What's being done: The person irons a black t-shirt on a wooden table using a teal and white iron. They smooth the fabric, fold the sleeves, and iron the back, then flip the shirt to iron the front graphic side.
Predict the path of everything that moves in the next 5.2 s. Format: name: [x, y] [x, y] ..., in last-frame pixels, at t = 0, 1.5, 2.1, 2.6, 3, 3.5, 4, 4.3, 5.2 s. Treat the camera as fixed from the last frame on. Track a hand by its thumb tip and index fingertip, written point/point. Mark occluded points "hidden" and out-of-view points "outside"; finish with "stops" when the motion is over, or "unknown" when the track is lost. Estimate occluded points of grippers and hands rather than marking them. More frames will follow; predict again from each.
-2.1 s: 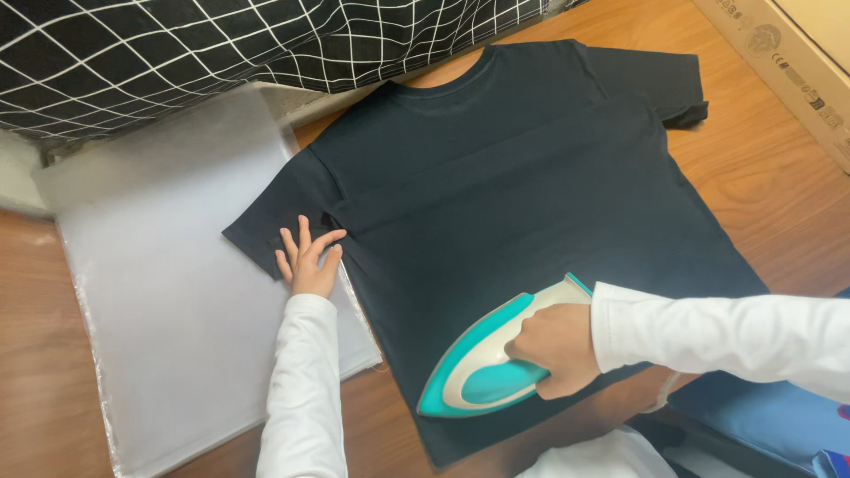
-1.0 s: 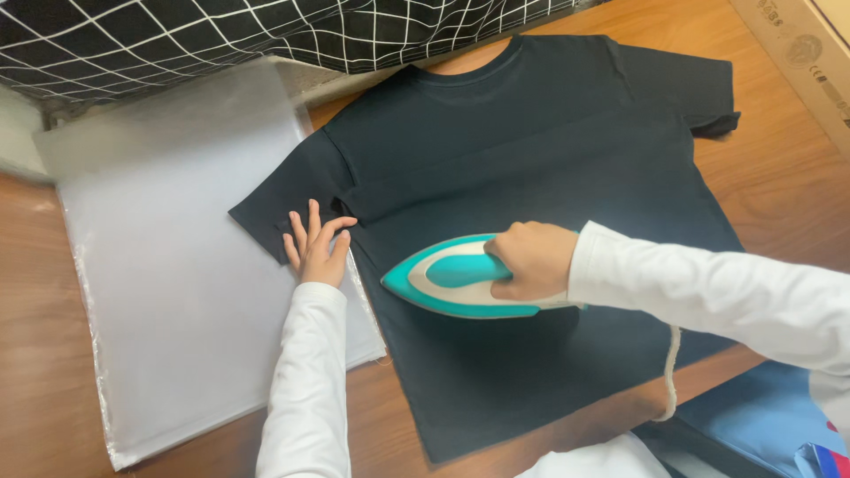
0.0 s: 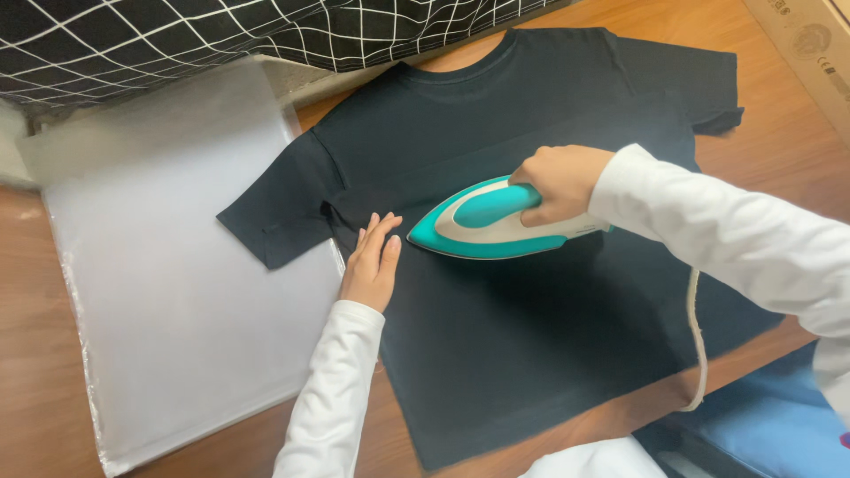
teal and white iron: [509, 220] [562, 208] [606, 299] [617, 264] [599, 196] [628, 250] [660, 313] [653, 237] [665, 246]
right hand: [522, 212]/[527, 198] [587, 201]/[587, 188] [639, 321]/[618, 290] [661, 277]/[624, 255] [632, 186]/[600, 165] [668, 255]/[637, 232] [700, 316]/[683, 308] [695, 249]/[674, 222] [705, 250]/[679, 228]

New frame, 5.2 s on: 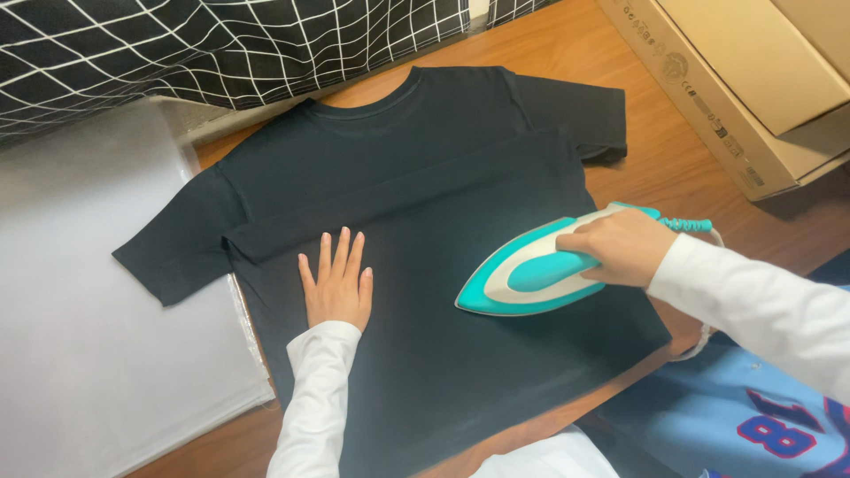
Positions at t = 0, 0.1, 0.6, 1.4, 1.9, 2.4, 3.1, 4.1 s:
teal and white iron: [552, 266] [560, 283] [507, 339] [562, 276] [548, 290] [553, 276] [488, 347] [581, 350]
right hand: [587, 268]/[563, 248] [595, 291]/[575, 268] [500, 341]/[506, 331] [561, 255]/[563, 259] [544, 272]/[551, 275] [550, 247]/[560, 267] [479, 347]/[490, 348] [586, 345]/[596, 352]

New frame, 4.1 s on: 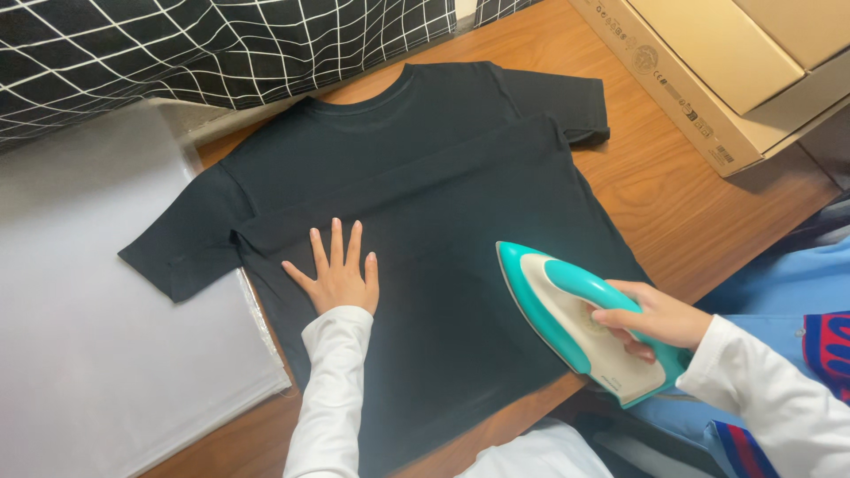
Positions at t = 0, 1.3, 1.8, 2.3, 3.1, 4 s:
teal and white iron: [587, 321] [590, 232] [557, 257] [530, 315] [441, 259] [462, 322]
right hand: [592, 315]/[601, 322] [586, 207]/[594, 217] [552, 240]/[557, 246] [572, 329]/[547, 317] [448, 260]/[453, 258] [460, 326]/[466, 325]

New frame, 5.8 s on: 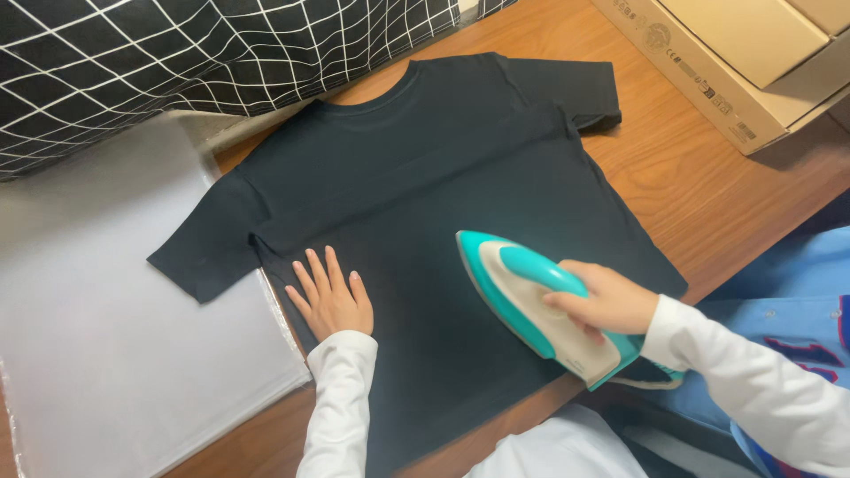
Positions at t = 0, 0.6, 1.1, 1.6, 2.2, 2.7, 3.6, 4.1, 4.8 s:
teal and white iron: [547, 305] [618, 265] [484, 301] [542, 242] [588, 248] [525, 338] [437, 317] [427, 373] [645, 265]
left hand: [353, 275]/[328, 249] [352, 275]/[320, 250] [354, 274]/[324, 250] [354, 273]/[323, 251] [351, 275]/[320, 251] [355, 275]/[324, 252] [296, 258]/[300, 242] [316, 275]/[315, 258] [350, 281]/[330, 253]
right hand: [548, 302]/[555, 305] [617, 247]/[633, 250] [480, 304]/[483, 303] [543, 221]/[548, 228] [593, 219]/[591, 226] [570, 349]/[560, 348] [433, 324]/[443, 324] [449, 407]/[464, 387] [647, 246]/[684, 268]

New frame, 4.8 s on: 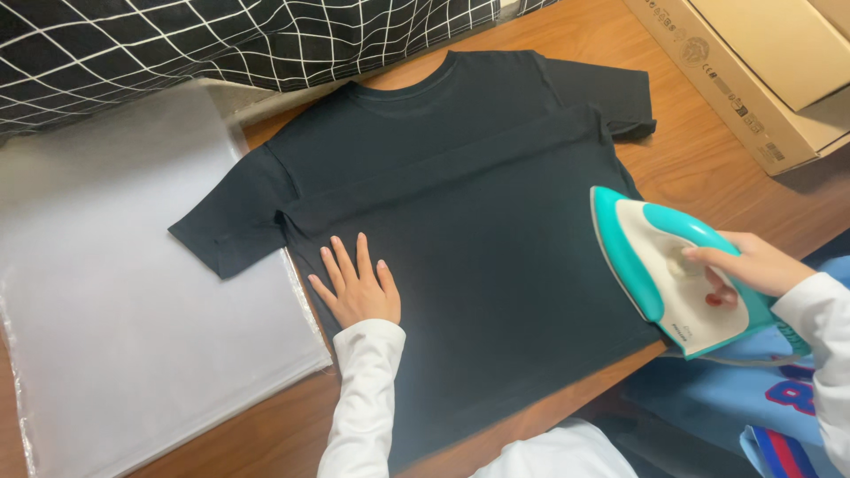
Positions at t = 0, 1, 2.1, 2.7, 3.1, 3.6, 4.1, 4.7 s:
teal and white iron: [677, 272] [620, 231] [405, 289] [476, 353] [582, 285] [611, 261] [472, 287] [617, 230]
left hand: [378, 265]/[360, 235] [377, 264]/[359, 235] [284, 224]/[306, 225] [336, 253]/[317, 229] [374, 258]/[340, 232] [375, 258]/[350, 231] stops
right hand: [682, 253]/[718, 278] [627, 196]/[631, 217] [389, 293]/[401, 295] [503, 387]/[512, 364] [588, 276]/[602, 285] [620, 239]/[639, 255] [473, 280]/[484, 286] [630, 189]/[621, 211]

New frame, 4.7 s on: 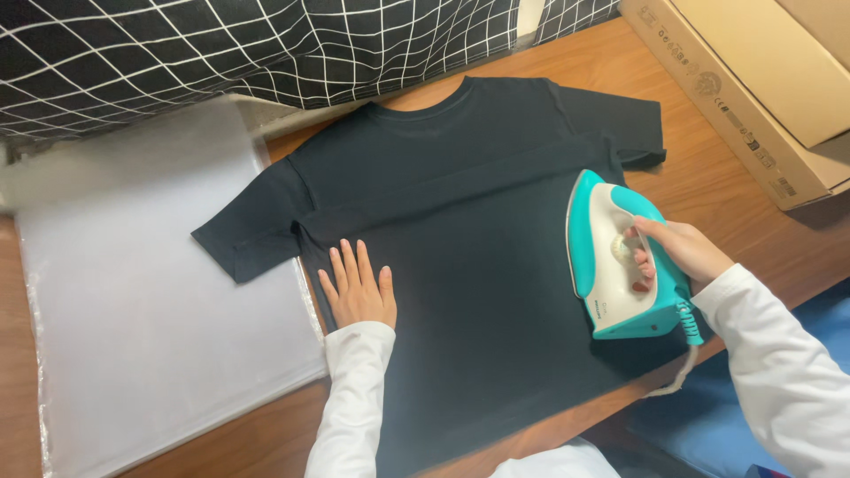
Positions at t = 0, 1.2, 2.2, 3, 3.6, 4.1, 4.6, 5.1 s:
teal and white iron: [624, 256] [788, 245] [800, 230] [763, 228] stops
black t-shirt: [469, 250] [469, 250] [469, 250] [469, 250] [469, 250] [470, 250] [499, 285] [529, 311]
left hand: [384, 270]/[359, 243] [386, 271]/[363, 242] [388, 268]/[366, 240] [394, 209]/[376, 181] [356, 162]/[333, 140] [345, 149]/[329, 154] [426, 175]/[417, 177] [523, 252]/[543, 232]
right hand: [635, 217]/[626, 238] [832, 250]/[817, 265] [805, 242]/outside [536, 146]/[532, 122] [513, 103]/[509, 83] [528, 96]/[534, 94] [540, 150]/[539, 151] [528, 242]/[537, 258]

